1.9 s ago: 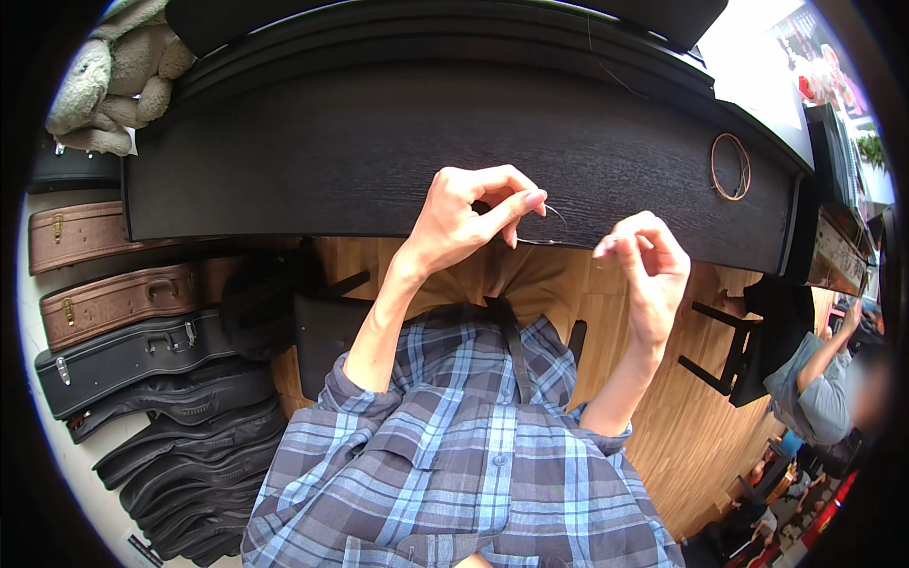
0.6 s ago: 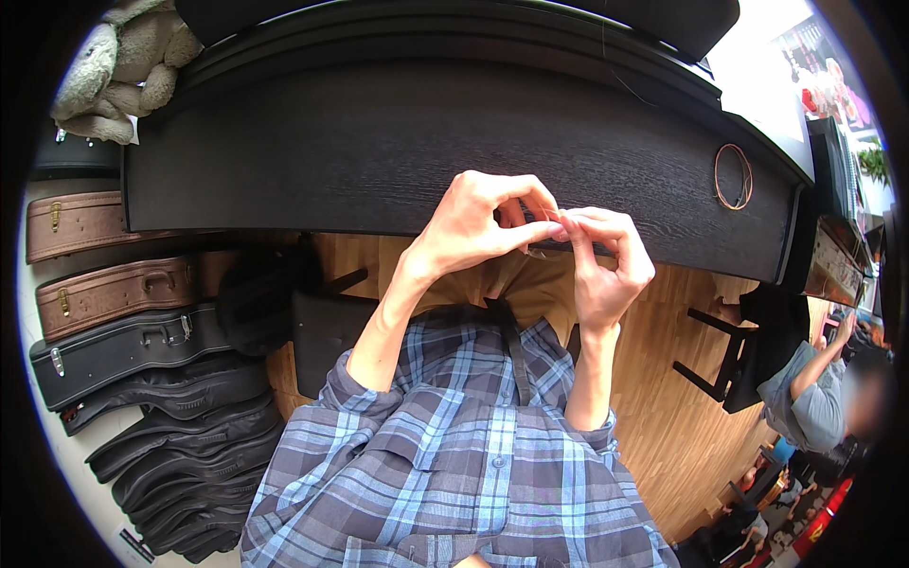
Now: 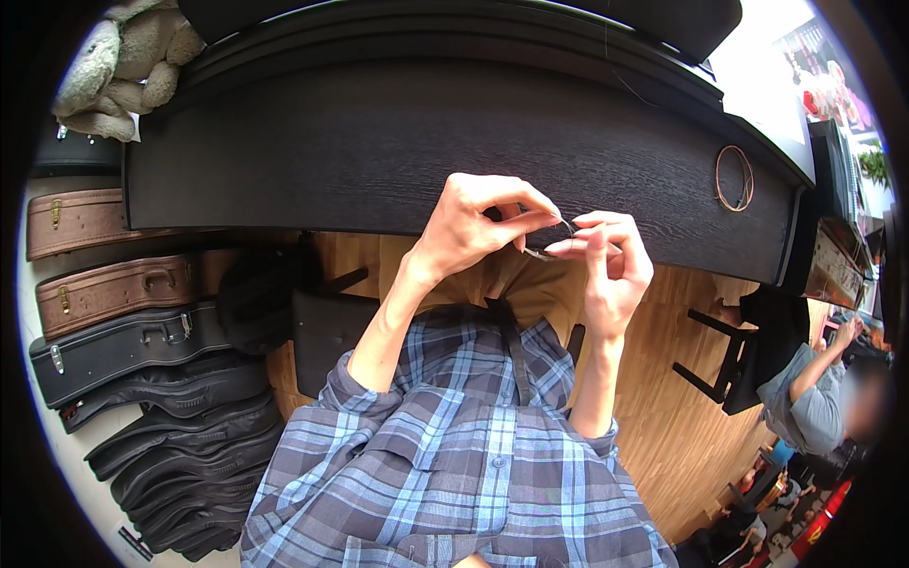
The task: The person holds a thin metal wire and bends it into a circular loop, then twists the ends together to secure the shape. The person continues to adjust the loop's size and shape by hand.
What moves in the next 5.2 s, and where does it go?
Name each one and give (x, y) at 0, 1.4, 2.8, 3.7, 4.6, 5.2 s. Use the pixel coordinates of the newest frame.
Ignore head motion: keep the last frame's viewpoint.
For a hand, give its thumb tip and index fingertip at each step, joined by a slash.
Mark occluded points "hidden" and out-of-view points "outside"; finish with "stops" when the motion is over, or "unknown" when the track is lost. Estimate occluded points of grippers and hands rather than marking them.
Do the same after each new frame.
thin silver wire loop: (554, 239) (553, 232) (541, 226) stops
left hand: (546, 221)/(552, 211) (544, 211)/(557, 199) (545, 196)/(546, 191) (548, 209)/(549, 203) (553, 220)/(554, 213) (551, 220)/(556, 206)
right hand: (584, 228)/(582, 228) (576, 222)/(582, 218) (596, 235)/(603, 227) (566, 235)/(572, 226) (551, 228)/(562, 191) (555, 229)/(567, 191)

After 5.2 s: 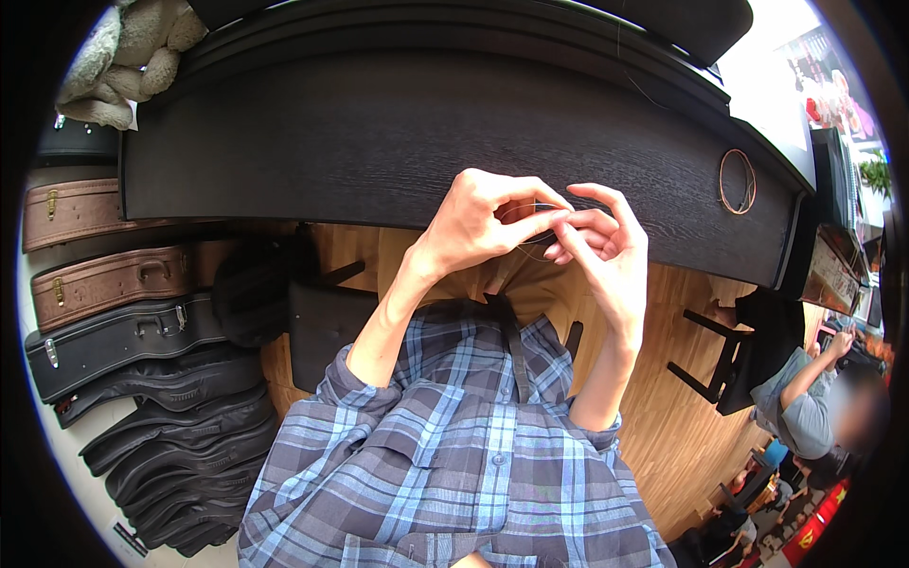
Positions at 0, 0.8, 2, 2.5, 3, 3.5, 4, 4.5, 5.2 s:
thin silver wire loop: (543, 227) (543, 233) (541, 224) (537, 229) (553, 225) (540, 238) (535, 249) (536, 245) (551, 224)
left hand: (556, 217)/(561, 203) (555, 218)/(566, 201) (549, 193)/(550, 185) (551, 211)/(554, 200) (565, 237)/(560, 214) (557, 219)/(558, 209) (552, 224)/(560, 215) (556, 223)/(561, 210) (552, 217)/(550, 197)
right hand: (559, 226)/(572, 188) (575, 232)/(573, 221) (585, 241)/(598, 229) (555, 238)/(561, 231) (563, 230)/(594, 214) (578, 230)/(595, 210) (572, 226)/(551, 235) (577, 229)/(562, 235) (598, 214)/(587, 218)

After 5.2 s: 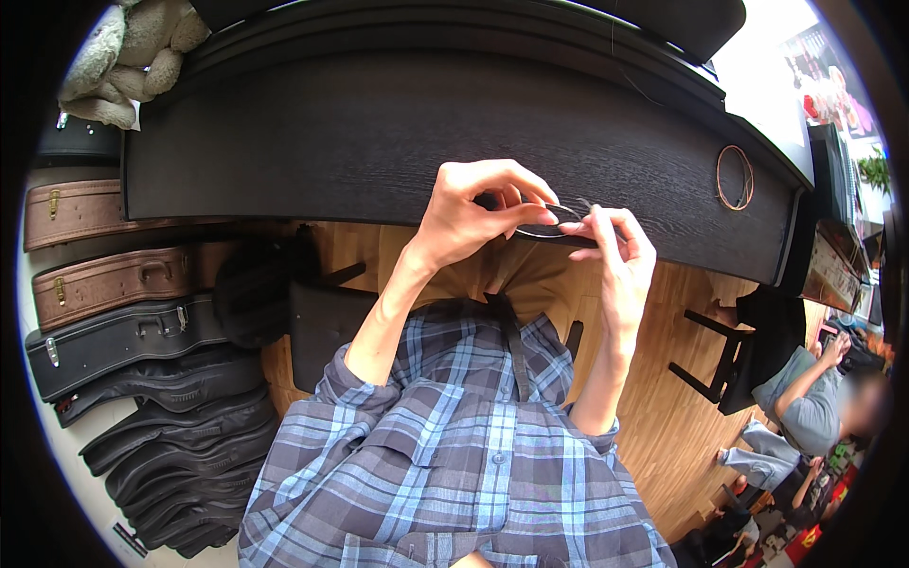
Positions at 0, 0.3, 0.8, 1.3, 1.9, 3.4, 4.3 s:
thin silver wire loop: (550, 222) (556, 214) (559, 196) (557, 186) (553, 184) (594, 213) (558, 177)
left hand: (550, 215)/(549, 194) (553, 203)/(551, 163) (545, 199)/(535, 122) (542, 184)/(544, 144) (552, 197)/(546, 189) (559, 205)/(554, 211) (522, 164)/(524, 192)
right hand: (597, 211)/(586, 216) (622, 214)/(608, 221) (611, 214)/(601, 212) (571, 207)/(573, 213) (562, 208)/(567, 213) (574, 225)/(565, 233) (589, 219)/(584, 216)

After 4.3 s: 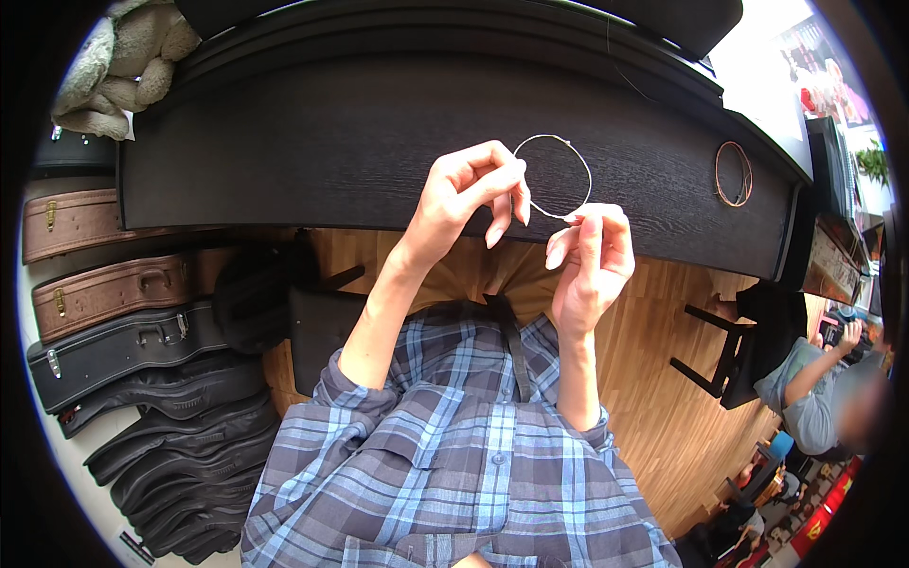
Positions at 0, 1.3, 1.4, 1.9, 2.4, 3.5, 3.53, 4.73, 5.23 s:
thin silver wire loop: (552, 177) (567, 197) (571, 198) (589, 220) (561, 191) (738, 183) (738, 184) (743, 195) (743, 195)
long silver wire string: (611, 57) (611, 57) (611, 57) (611, 57) (611, 57) (611, 57) (611, 57) (778, 284) (621, 279)
left hand: (516, 165)/(518, 193) (537, 218)/(537, 205) (536, 219)/(537, 206) (558, 264)/(564, 258) (529, 210)/(534, 208) (515, 204)/(515, 198) (515, 204)/(515, 198) (528, 195)/(532, 197) (517, 236)/(526, 233)
right hand: (585, 219)/(580, 216) (584, 221)/(583, 219) (591, 225)/(583, 223) (567, 220)/(582, 219) (604, 226)/(576, 213) (733, 203)/(752, 195) (734, 205)/(756, 196) (717, 216)/(682, 220) (514, 277)/(522, 270)

